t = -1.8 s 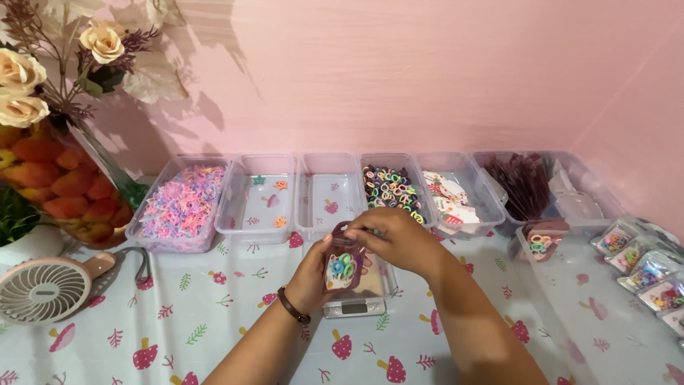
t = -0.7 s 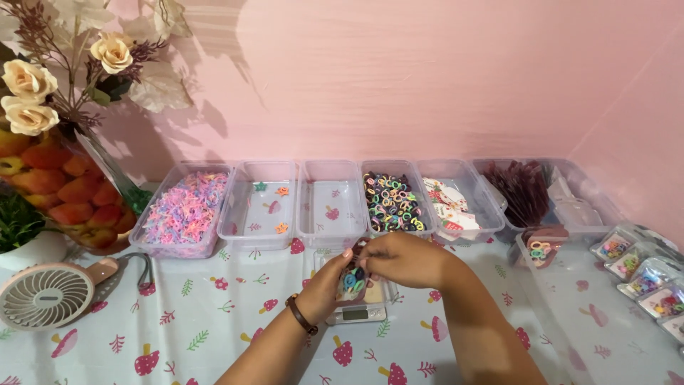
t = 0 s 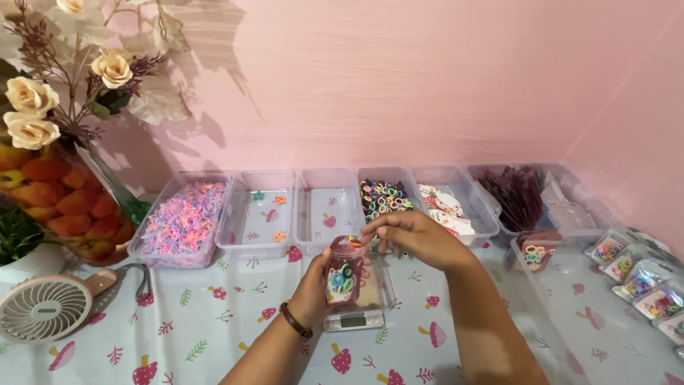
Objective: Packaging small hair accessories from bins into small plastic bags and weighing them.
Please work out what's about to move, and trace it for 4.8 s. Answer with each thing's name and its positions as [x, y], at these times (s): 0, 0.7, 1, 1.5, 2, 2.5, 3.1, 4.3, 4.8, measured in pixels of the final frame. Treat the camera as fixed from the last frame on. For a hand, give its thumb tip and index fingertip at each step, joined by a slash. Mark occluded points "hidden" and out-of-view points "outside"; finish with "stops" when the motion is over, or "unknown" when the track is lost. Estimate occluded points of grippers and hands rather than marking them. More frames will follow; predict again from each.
small bunch of colorful hair ties: hidden hidden hidden [393, 231] [397, 217] [356, 255] hidden hidden hidden
left hand: [329, 247]/[362, 249] [319, 243]/[355, 242] [320, 243]/[357, 242] [318, 243]/[356, 242] [324, 245]/[352, 240] [345, 258]/[369, 255] [340, 254]/[366, 262] [338, 254]/[363, 268] [337, 254]/[367, 262]
right hand: [379, 230]/[361, 235] [382, 217]/[389, 240] [379, 222]/[388, 251] [397, 230]/[384, 232] [394, 212]/[393, 211] [363, 252]/[357, 253] [371, 252]/[350, 252] [369, 264]/[343, 263] [375, 254]/[351, 251]

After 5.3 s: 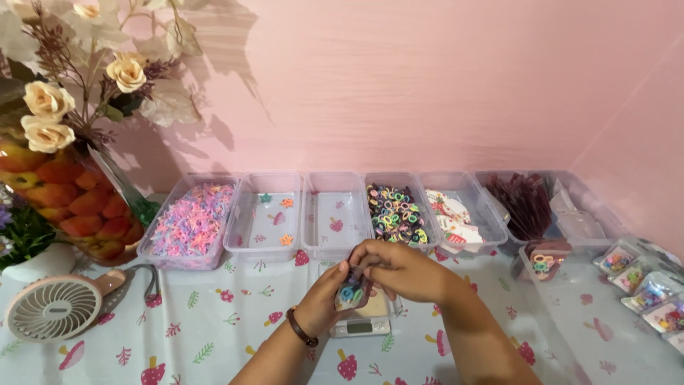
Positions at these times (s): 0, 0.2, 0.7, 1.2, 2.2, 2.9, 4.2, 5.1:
maroon pouch filled with hair ties: [353, 286] [352, 278] [351, 277] [353, 281] [352, 278] [357, 266] [370, 252] [552, 268]
left hand: [347, 262]/[370, 274] [341, 257]/[367, 272] [339, 258]/[372, 257] [348, 261]/[372, 274] [339, 255]/[367, 255] [343, 253]/[351, 256] [333, 255]/[347, 245] [333, 259]/[336, 243]
right hand: [369, 270]/[351, 271] [376, 260]/[352, 257] [374, 257]/[366, 262] [370, 275]/[357, 284] [360, 269]/[355, 262] [360, 257]/[354, 233] [380, 249]/[376, 244] [563, 280]/[560, 267]

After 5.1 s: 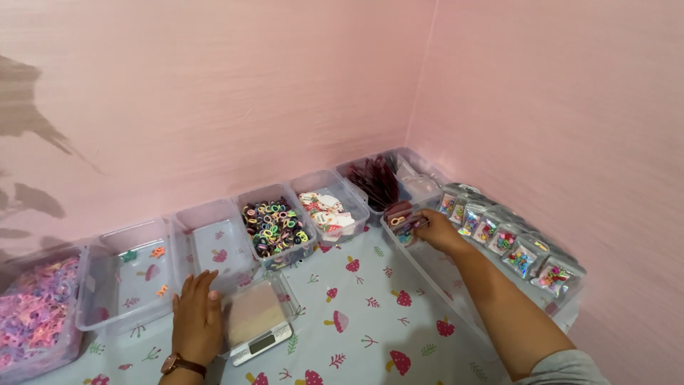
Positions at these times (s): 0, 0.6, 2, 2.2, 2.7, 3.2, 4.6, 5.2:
empty maroon pouch: hidden hidden hidden hidden hidden hidden [223, 295] [253, 323]
left hand: [214, 289]/[218, 274] [211, 290]/[217, 276] [210, 292]/[215, 276] [210, 292]/[217, 276] [208, 293]/[215, 276] [210, 295]/[216, 278] [189, 297]/[216, 260] [246, 302]/[262, 281]
right hand: [415, 232]/[412, 223] [401, 238]/[409, 218] [401, 239]/[401, 222] [404, 232]/[400, 224] [427, 177]/[416, 179] [391, 186]/[393, 191] [250, 296]/[246, 289] [250, 304]/[253, 305]

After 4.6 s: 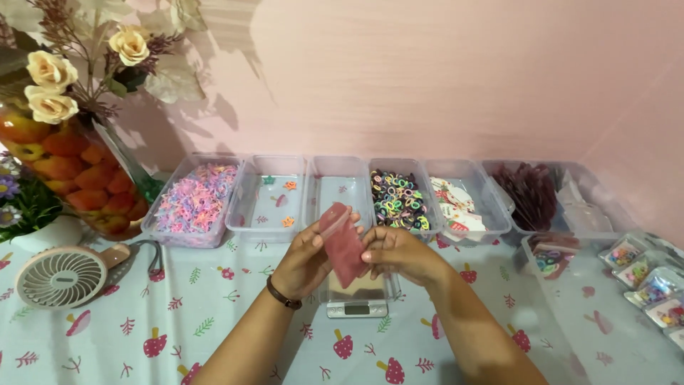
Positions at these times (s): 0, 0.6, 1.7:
empty maroon pouch: [342, 245] [362, 284] [344, 259]
left hand: [319, 235]/[346, 210] [361, 261]/[377, 247] [336, 237]/[361, 239]
right hand: [364, 256]/[361, 248] [368, 266]/[370, 267] [436, 214]/[452, 202]

